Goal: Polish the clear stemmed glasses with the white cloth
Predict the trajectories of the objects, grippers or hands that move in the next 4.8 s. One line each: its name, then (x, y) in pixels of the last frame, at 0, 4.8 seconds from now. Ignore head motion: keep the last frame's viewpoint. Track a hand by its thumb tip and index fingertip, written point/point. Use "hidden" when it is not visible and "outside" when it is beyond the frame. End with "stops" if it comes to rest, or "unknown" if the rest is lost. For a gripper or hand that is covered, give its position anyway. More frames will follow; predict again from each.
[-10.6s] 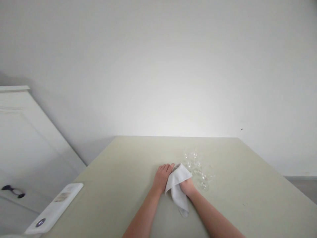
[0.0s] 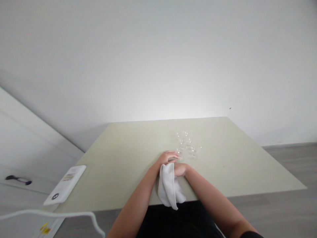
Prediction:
left hand: (177, 162)/(179, 160) (172, 157)/(173, 151)

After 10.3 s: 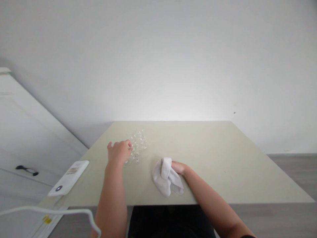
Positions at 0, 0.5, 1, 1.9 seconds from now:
white cloth: (166, 177) (166, 176) (166, 175) (180, 156)
left hand: (130, 148)/(130, 148) (133, 148)/(131, 144) (163, 153)/(161, 152) (176, 151)/(173, 150)
right hand: (160, 165)/(159, 171) (160, 165)/(158, 172) (162, 160)/(159, 166) (141, 226)/(130, 229)

